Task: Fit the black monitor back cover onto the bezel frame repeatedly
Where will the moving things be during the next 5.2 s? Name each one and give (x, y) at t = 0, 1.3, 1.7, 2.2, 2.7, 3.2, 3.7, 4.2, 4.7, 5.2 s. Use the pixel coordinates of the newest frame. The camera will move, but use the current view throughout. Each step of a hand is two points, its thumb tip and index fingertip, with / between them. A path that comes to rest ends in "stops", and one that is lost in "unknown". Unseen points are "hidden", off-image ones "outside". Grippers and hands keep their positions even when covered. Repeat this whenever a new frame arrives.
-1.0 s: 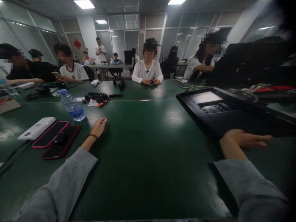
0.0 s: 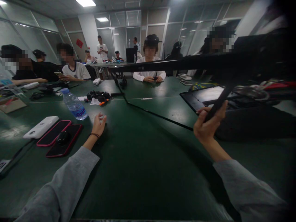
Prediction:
black monitor bezel frame: (176, 86) (145, 116) (145, 116) (150, 92) (145, 113) (145, 119) stops
left hand: (106, 116)/(101, 112) (109, 123)/(109, 122) (108, 121)/(108, 118) (103, 116)/(97, 108) (106, 121)/(106, 116) (107, 123)/(107, 120) stops
right hand: (200, 113)/(220, 100) (186, 122)/(185, 119) (186, 121)/(185, 118) (194, 115)/(201, 106) (187, 119)/(187, 115) (185, 122)/(185, 119) stops

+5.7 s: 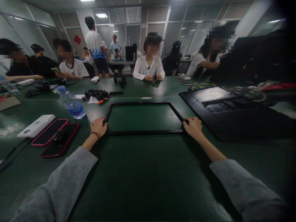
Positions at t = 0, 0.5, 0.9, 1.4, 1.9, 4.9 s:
black monitor bezel frame: (144, 118) (144, 118) (144, 118) (144, 118) (148, 94) (146, 112)
left hand: (106, 123)/(106, 119) (106, 122)/(106, 119) (106, 122)/(105, 119) (105, 122)/(106, 119) (100, 115)/(94, 106) (119, 127)/(114, 126)
right hand: (184, 122)/(185, 119) (184, 122)/(184, 119) (184, 122)/(185, 119) (184, 122)/(184, 119) (194, 114)/(198, 107) unknown

